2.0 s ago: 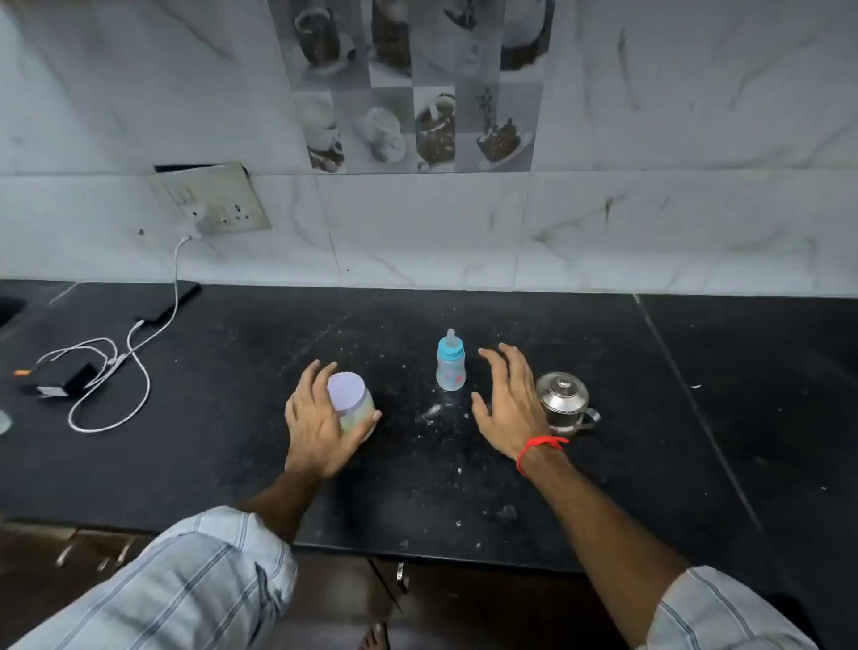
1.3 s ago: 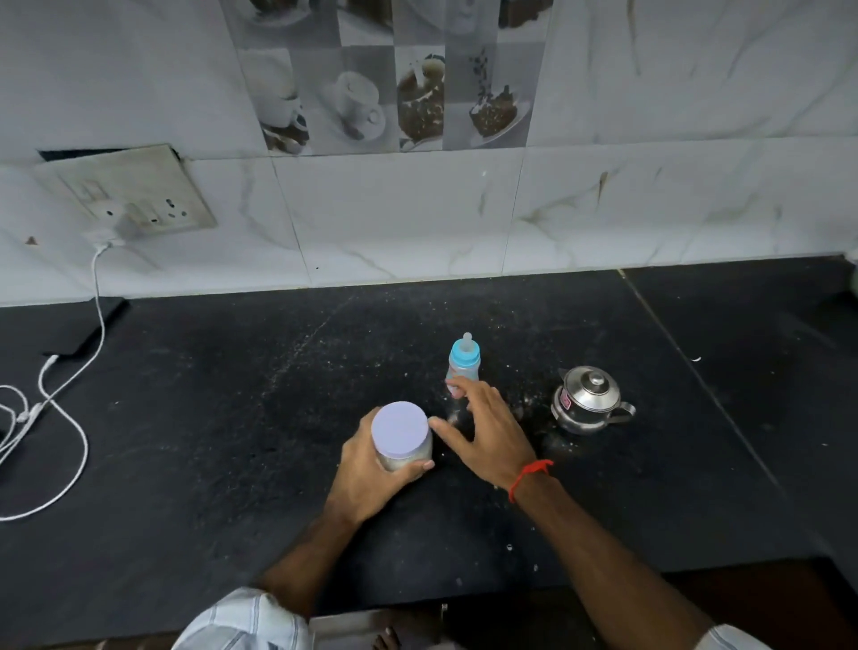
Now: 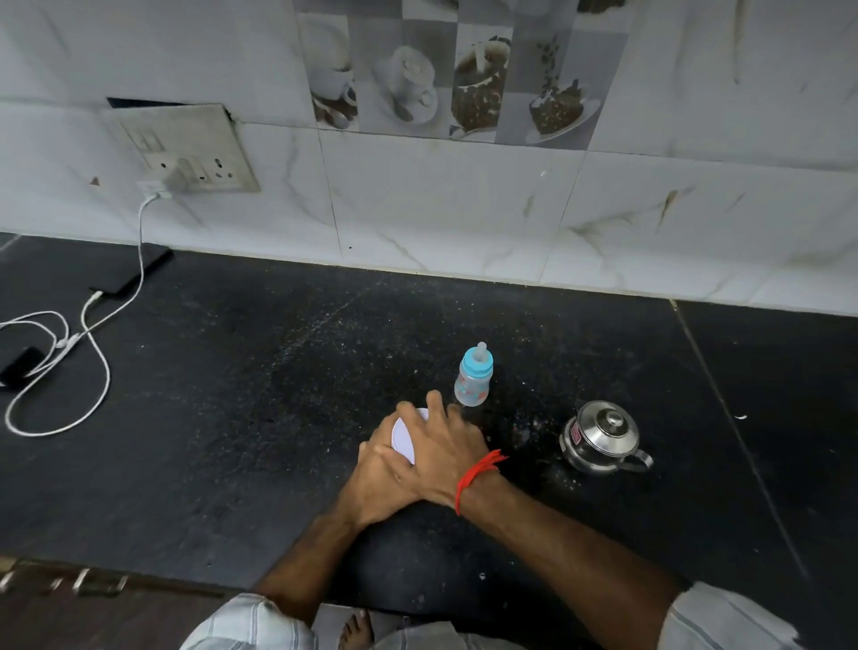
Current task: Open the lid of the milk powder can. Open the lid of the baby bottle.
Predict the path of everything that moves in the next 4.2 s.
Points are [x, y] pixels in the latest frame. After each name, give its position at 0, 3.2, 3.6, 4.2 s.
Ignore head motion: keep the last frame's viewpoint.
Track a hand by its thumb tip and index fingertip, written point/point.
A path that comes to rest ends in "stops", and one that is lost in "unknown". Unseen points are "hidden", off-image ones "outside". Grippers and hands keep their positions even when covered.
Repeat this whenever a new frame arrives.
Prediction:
clear milk powder jar: hidden hidden [384, 433] [394, 448]
round lavender jar lid: [413, 436] hidden [472, 431] [483, 490]
small mint-green measuring scoop: hidden hidden [386, 425] [396, 440]

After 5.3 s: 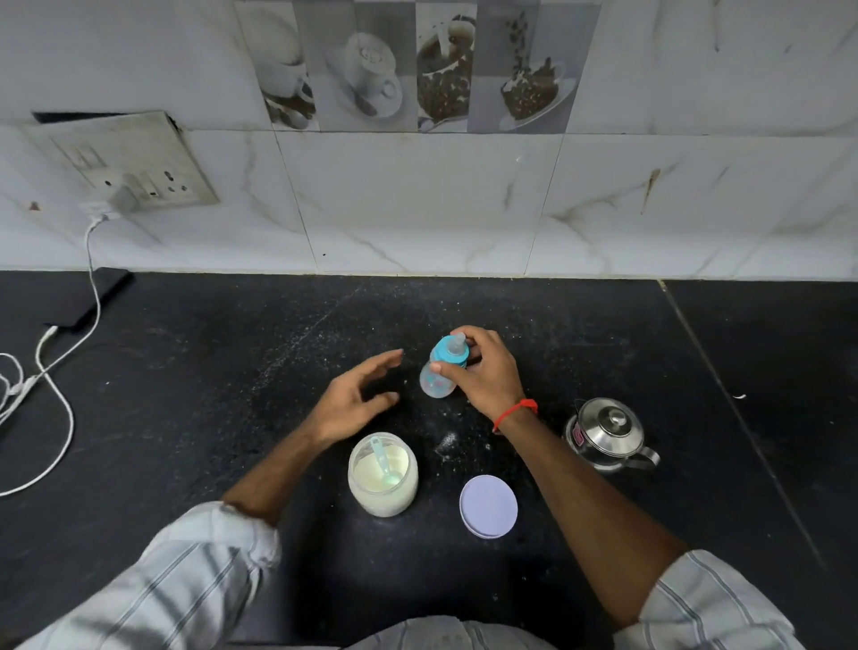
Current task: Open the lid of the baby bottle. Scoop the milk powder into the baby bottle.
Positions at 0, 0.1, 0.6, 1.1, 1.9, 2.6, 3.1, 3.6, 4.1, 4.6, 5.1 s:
translucent baby bottle: [437, 378] [427, 376] [423, 390] [431, 390] [454, 413] [453, 414] [458, 418] [431, 529] [326, 534] [381, 514] [398, 467]
blue bottle cap with nipple: [450, 350] [440, 349] [438, 359] [451, 369] [519, 449] [513, 461] [509, 471] stops
small mint-green measuring scoop: [385, 464] [385, 464] [385, 464] [385, 464] [385, 464] [385, 464] [385, 464] [385, 464] [385, 464] [420, 452] [432, 441]
left hand: [393, 402]/[401, 355] [427, 402]/[426, 344] [439, 398]/[444, 363] [447, 410]/[456, 368] [442, 430]/[466, 397] [374, 408]/[412, 368] [338, 532]/[324, 493] [448, 575]/[415, 498] [354, 548]/[322, 503] [402, 531]/[382, 479] [419, 486]/[399, 434]
right hand: [435, 368]/[452, 337] [422, 366]/[442, 335] [422, 382]/[435, 335] [445, 391]/[439, 357] [516, 478]/[515, 449] [475, 442]/[490, 390] [443, 435]/[460, 394] [397, 559]/[428, 503] [388, 455]/[363, 452] [422, 439]/[420, 434] [448, 416]/[442, 395]

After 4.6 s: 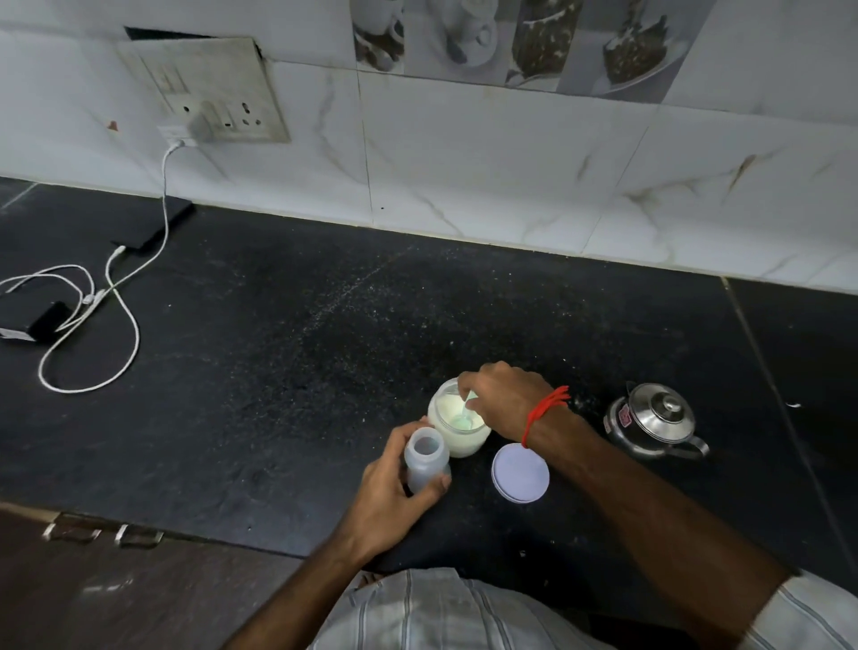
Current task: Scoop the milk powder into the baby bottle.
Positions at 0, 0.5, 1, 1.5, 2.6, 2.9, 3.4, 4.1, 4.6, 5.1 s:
translucent baby bottle: [426, 460] [443, 420] [442, 425] [430, 395] [432, 390] [433, 389] [441, 379] [444, 370] [449, 360] [453, 358]
small mint-green measuring scoop: [465, 409] [478, 400] [491, 392] [495, 380] [496, 382] [497, 384] [493, 348] [475, 342] [478, 336] [478, 332]
left hand: [444, 478]/[430, 427] [463, 440]/[447, 389] [462, 442]/[445, 388] [452, 419]/[432, 366] [457, 413]/[437, 365] [458, 415]/[438, 366] [466, 406]/[452, 349] [473, 396]/[450, 338] [477, 387]/[458, 326] [480, 381]/[460, 321]
right hand: [471, 396]/[468, 392] [497, 378]/[492, 358] [492, 381]/[502, 393] [516, 371]/[515, 386] [516, 374]/[516, 387] [514, 375]/[515, 387] [522, 343]/[518, 357] [498, 335]/[496, 344] [510, 328]/[505, 334] [518, 329]/[509, 329]

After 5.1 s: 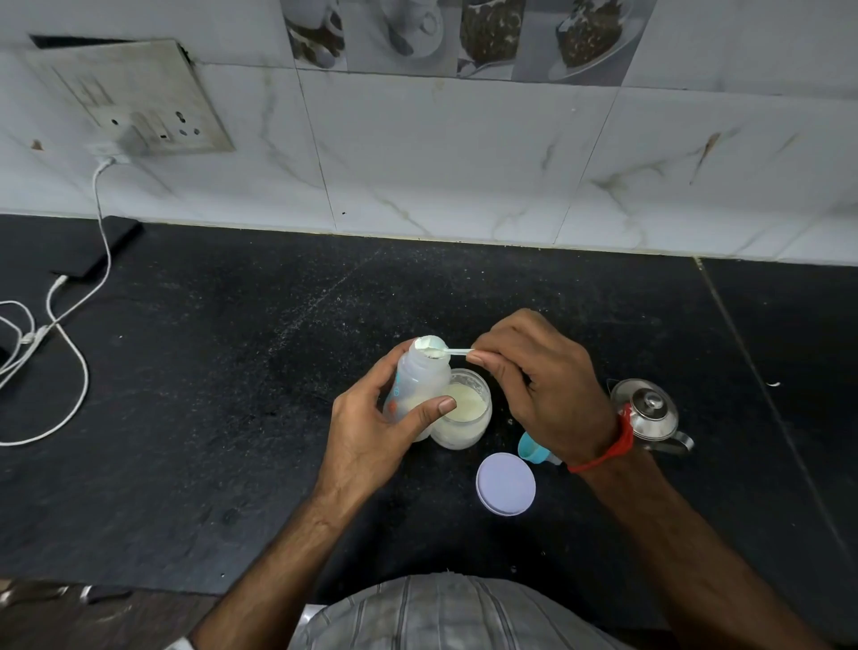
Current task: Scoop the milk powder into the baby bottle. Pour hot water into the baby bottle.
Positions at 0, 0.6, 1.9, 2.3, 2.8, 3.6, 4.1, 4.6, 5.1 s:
translucent baby bottle: [420, 382] [420, 382] [423, 391] [424, 387] [422, 391] [418, 397] [383, 421] [385, 425] [421, 435]
small mint-green measuring scoop: [445, 350] [446, 350] [445, 360] [446, 356] [445, 360] [452, 364] [473, 392] [464, 408] [464, 408]
left hand: [451, 404]/[424, 341] [452, 404]/[423, 339] [457, 411]/[427, 349] [453, 409]/[426, 343] [451, 411]/[424, 344] [446, 423]/[419, 358] [411, 445]/[382, 384] [413, 451]/[386, 386] [453, 456]/[418, 396]
right hand: [486, 345]/[478, 344] [490, 340]/[480, 339] [492, 354]/[484, 352] [496, 353]/[486, 349] [494, 358]/[485, 356] [494, 360]/[486, 354] [484, 380]/[495, 377] [525, 370]/[530, 375] [620, 441]/[654, 389]

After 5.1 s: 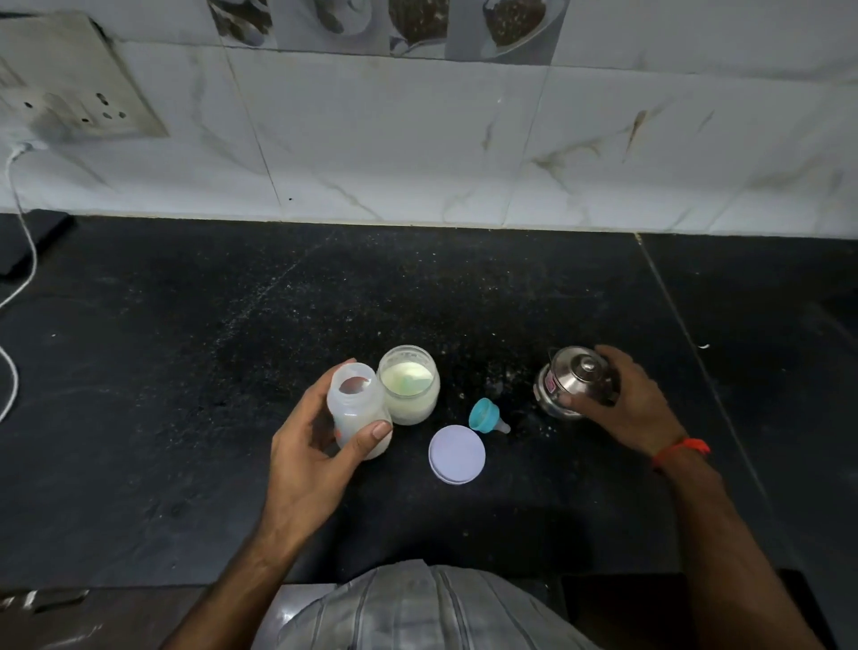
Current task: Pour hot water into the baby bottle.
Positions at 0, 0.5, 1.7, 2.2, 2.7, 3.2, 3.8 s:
translucent baby bottle: [359, 406] [376, 424] [412, 436] [484, 411] [503, 410] [499, 418] [496, 417]
small steel kettle: [574, 382] [580, 385] [608, 376] [641, 404] [645, 413] [639, 418] [630, 416]
left hand: [391, 424]/[355, 368] [400, 442]/[362, 389] [438, 461]/[408, 397] [519, 436]/[481, 365] [534, 441]/[503, 374] [526, 448]/[500, 378] [527, 449]/[497, 378]
right hand: [558, 404]/[591, 355] [561, 410]/[587, 357] [650, 371]/[640, 390] [697, 361]/[680, 396] [658, 365]/[646, 362] [634, 355]/[603, 356] [604, 346]/[598, 362]

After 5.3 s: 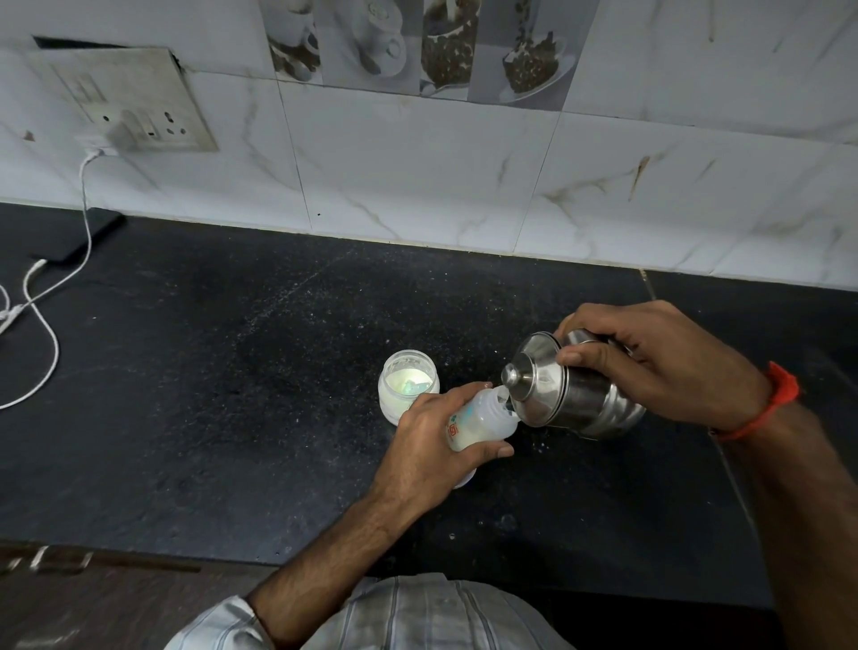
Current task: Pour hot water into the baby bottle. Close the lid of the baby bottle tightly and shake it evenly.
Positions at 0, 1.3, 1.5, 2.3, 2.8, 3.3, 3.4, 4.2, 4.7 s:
translucent baby bottle: [481, 418] [482, 421] [482, 421] [478, 419] [476, 415] [470, 413] [467, 411] [419, 413] [403, 412]
small steel kettle: [574, 386] [575, 381] [573, 380] [568, 378] [569, 377] [563, 384] [557, 386] [579, 416] [582, 417]
left hand: [508, 448]/[485, 384] [505, 450]/[483, 386] [504, 450]/[482, 386] [503, 446]/[480, 384] [503, 443]/[479, 381] [499, 438]/[473, 382] [491, 437]/[466, 382] [442, 441]/[411, 385] [426, 439]/[394, 381]
right hand: [563, 342]/[568, 353] [563, 339]/[563, 345] [559, 339]/[560, 343] [555, 340]/[559, 343] [558, 338]/[556, 343] [574, 342]/[565, 356] [579, 344]/[576, 364] [614, 425]/[609, 435] [492, 424]/[495, 398]

